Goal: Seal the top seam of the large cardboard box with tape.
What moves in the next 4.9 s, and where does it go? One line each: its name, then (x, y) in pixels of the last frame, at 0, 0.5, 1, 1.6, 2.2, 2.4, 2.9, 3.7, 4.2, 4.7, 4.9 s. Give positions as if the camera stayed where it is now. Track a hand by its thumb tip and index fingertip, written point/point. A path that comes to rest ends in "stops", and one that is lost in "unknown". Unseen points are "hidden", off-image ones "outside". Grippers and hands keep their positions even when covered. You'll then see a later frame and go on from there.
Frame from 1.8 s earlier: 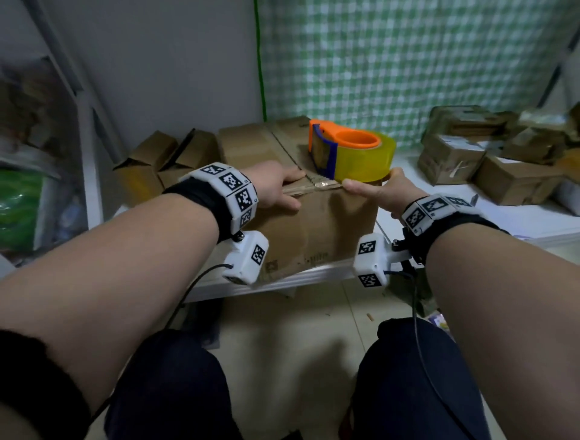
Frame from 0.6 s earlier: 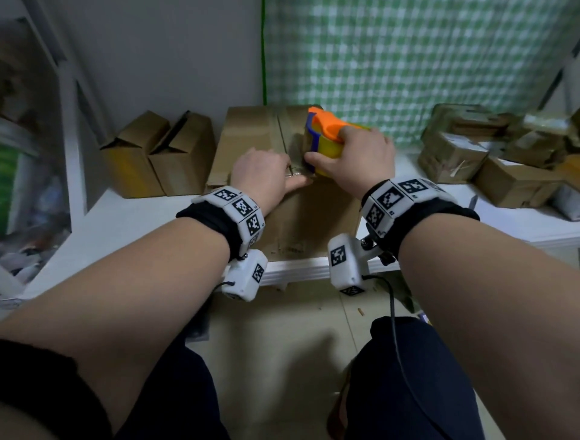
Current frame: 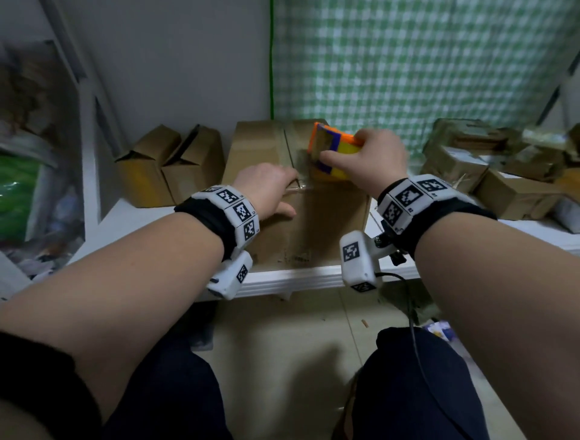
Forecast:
orange and blue tape dispenser with yellowish roll: (335, 151) (327, 141) (308, 142) (308, 144) (300, 144) (304, 144) (328, 140) (313, 149) (301, 159) stops
left hand: (298, 213)/(293, 178) (257, 114)/(269, 148) (240, 141)/(243, 139) (206, 157)/(210, 156) (215, 153)/(214, 152) (225, 145)/(224, 143) (208, 154)/(210, 153) (211, 175)/(210, 179) (221, 190)/(222, 198) (234, 203)/(237, 207) (234, 205)/(238, 210)
right hand: (319, 150)/(348, 158) (351, 89)/(346, 113) (321, 88)/(311, 113) (292, 89)/(305, 116) (270, 141)/(277, 95) (297, 143)/(285, 101) (337, 126)/(310, 93) (317, 115)/(292, 104) (309, 117)/(306, 121) (304, 119)/(304, 119) (305, 120)/(304, 119)

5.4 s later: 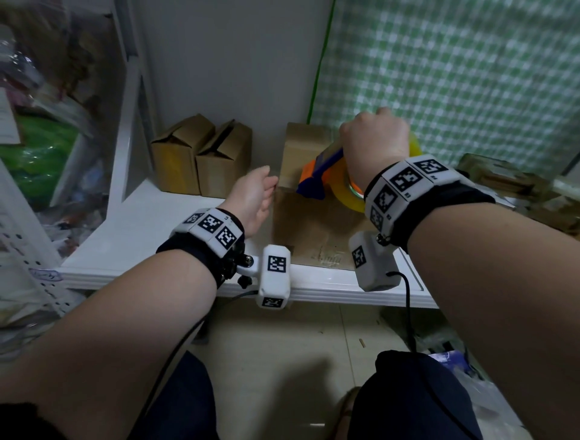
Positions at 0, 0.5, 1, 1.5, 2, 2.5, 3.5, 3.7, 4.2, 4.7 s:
orange and blue tape dispenser with yellowish roll: (343, 174) (343, 174) (360, 170) (341, 162) (342, 162) (377, 166) (376, 163) (379, 152) (398, 170) (410, 176)
large cardboard box: (328, 198) (328, 198) (328, 198) (316, 195) (317, 195) (326, 195) stops
left hand: (268, 172)/(278, 181) (287, 178)/(274, 184) (282, 188)/(298, 180) (264, 177)/(273, 174) (272, 182)/(274, 173) (269, 179)/(274, 165) (290, 193)/(298, 178) (288, 195)/(293, 171) (286, 196)/(285, 174) (291, 198)/(288, 179)
right hand: (361, 137)/(358, 134) (365, 137)/(357, 139) (392, 141)/(373, 123) (317, 147)/(342, 111) (352, 160)/(346, 116) (391, 167)/(374, 123) (391, 143)/(366, 116) (396, 137)/(370, 106) (416, 169)/(399, 129) (428, 165)/(403, 140)

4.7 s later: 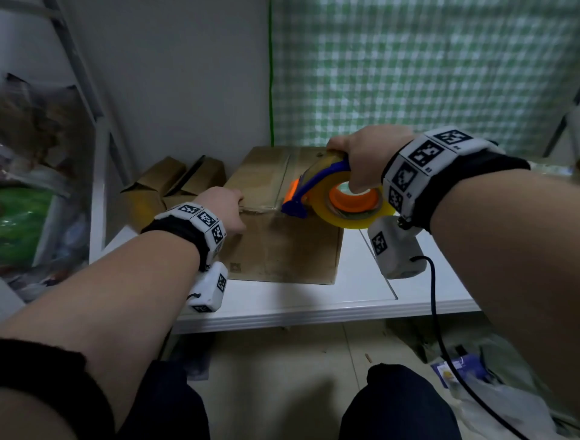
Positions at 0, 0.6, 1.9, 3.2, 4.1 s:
orange and blue tape dispenser with yellowish roll: (342, 190) (340, 190) (312, 192) (360, 219) (379, 247)
large cardboard box: (285, 215) (282, 214) (259, 216) (265, 210) (275, 210)
left hand: (242, 226)/(238, 209) (274, 231)/(287, 200) (237, 223)/(239, 210) (295, 249)/(297, 191) (307, 203)/(292, 198)
right hand: (354, 177)/(329, 157) (353, 178)/(326, 154) (290, 148)/(305, 170) (340, 185)/(356, 201) (364, 214)/(370, 226)

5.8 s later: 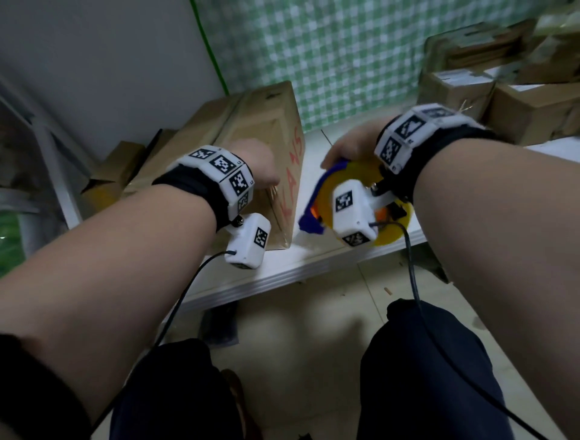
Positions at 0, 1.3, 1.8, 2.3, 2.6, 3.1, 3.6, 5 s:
orange and blue tape dispenser with yellowish roll: (349, 200) (116, 148) (117, 166) stops
large cardboard box: (231, 168) (203, 186) (204, 183) (202, 185) (202, 185) (202, 185) (202, 185) (223, 181)
left hand: (271, 174)/(256, 175) (213, 196)/(220, 153) (238, 169)/(248, 157) (249, 166)/(252, 163) (249, 170)/(253, 168) (240, 176)/(251, 156) (237, 173)/(246, 158) (266, 161)/(269, 156)
right hand: (318, 164)/(330, 162) (239, 118)/(242, 103) (278, 186)/(258, 152) (266, 193)/(264, 164) (266, 194)/(266, 164) (260, 185)/(264, 164) (248, 176)/(258, 163) (288, 191)/(285, 152)

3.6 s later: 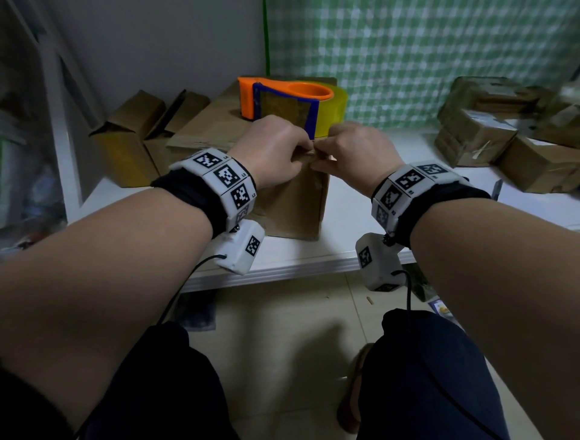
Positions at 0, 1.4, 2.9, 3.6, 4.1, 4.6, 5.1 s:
large cardboard box: (260, 159) (279, 159) (300, 167) stops
left hand: (305, 154)/(314, 141) (339, 149)/(337, 146) (230, 187)/(253, 149) (250, 188)/(258, 141) (251, 166)/(264, 140) (250, 166)/(244, 171) (289, 150)/(285, 144)
right hand: (312, 159)/(320, 150) (343, 184)/(350, 145) (259, 161)/(261, 157) (256, 156)/(262, 153) (258, 166)/(268, 159) (265, 167)/(274, 162) (295, 148)/(304, 147)

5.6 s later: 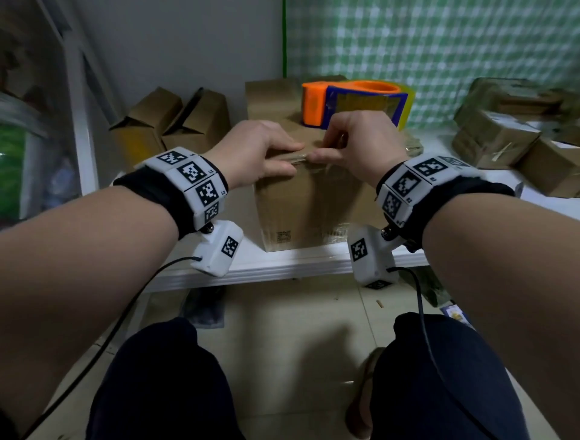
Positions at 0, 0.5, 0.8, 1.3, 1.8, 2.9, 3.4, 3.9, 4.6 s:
large cardboard box: (323, 164) (322, 162) (329, 161) (314, 162) (312, 161) (318, 158) (318, 158) (316, 158) (309, 163)
left hand: (296, 171)/(300, 146) (283, 172)/(286, 138) (342, 153)/(324, 152) (310, 176)/(307, 142) (346, 158)/(310, 146) (394, 143)/(351, 137) (405, 157)/(360, 138) (371, 168)/(342, 144) (260, 160)/(245, 134)
right hand: (306, 154)/(326, 148) (319, 136)/(334, 142) (367, 134)/(374, 137) (356, 145)/(363, 143) (378, 145)/(381, 144) (406, 134)/(386, 140) (407, 135)/(387, 140) (397, 136)/(390, 144) (379, 145)/(384, 146)

